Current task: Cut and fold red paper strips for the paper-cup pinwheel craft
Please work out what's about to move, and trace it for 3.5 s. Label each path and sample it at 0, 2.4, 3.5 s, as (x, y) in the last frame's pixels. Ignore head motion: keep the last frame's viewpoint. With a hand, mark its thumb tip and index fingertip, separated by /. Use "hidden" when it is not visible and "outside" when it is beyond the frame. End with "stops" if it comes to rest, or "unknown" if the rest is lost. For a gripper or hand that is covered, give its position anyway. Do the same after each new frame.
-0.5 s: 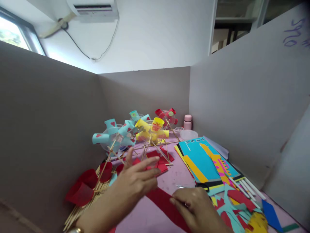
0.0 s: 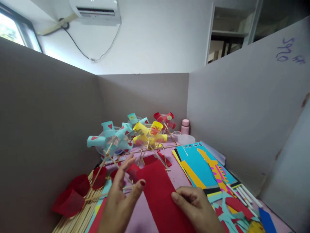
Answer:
long red paper strip: (161, 197) (145, 213) (175, 180)
left hand: (139, 175)/(134, 161) (129, 160)/(123, 162) unknown
right hand: (172, 192)/(182, 210) (166, 215)/(178, 226) (180, 174)/(174, 171)

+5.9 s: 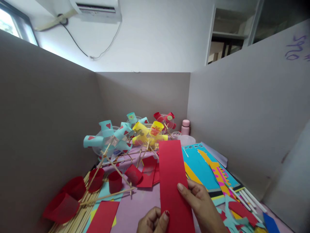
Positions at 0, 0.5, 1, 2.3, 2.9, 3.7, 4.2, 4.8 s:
long red paper strip: (174, 184) (157, 195) (162, 203) (163, 210) (163, 212) (163, 195) (163, 190) (168, 191)
right hand: (180, 185)/(171, 182) (168, 200)/(162, 204) (169, 195)/(166, 204) (169, 187)/(173, 205) (169, 187)/(174, 205) (168, 190)/(166, 202) (169, 194)/(166, 200) (172, 188)/(172, 196)

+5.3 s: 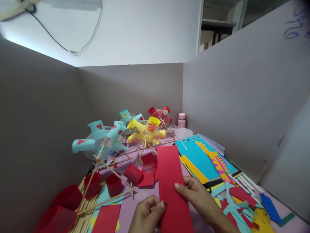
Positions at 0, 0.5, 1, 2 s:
long red paper strip: (173, 190) (166, 197) (162, 201) (161, 232)
left hand: (167, 200)/(161, 214) (158, 193)/(153, 209) (160, 193)/(160, 193) (158, 199)/(157, 216)
right hand: (175, 187)/(169, 189) (170, 201)/(163, 202) (169, 204)/(163, 208) (161, 219)/(168, 230)

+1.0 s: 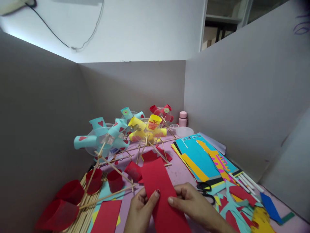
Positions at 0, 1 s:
long red paper strip: (162, 197) (161, 227)
left hand: (160, 190)/(160, 190) (159, 196)/(157, 212)
right hand: (170, 201)/(164, 205) (161, 215)/(168, 226)

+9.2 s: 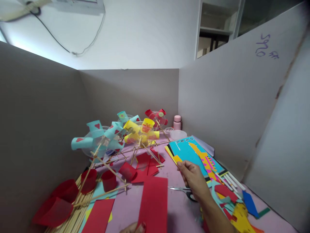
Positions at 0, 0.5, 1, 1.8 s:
black-handled scissors: (185, 190) (185, 190) (186, 190) (180, 217)
right hand: (176, 162)/(177, 171) (150, 210)/(158, 218) (197, 196)/(186, 184) (181, 219)/(175, 216)

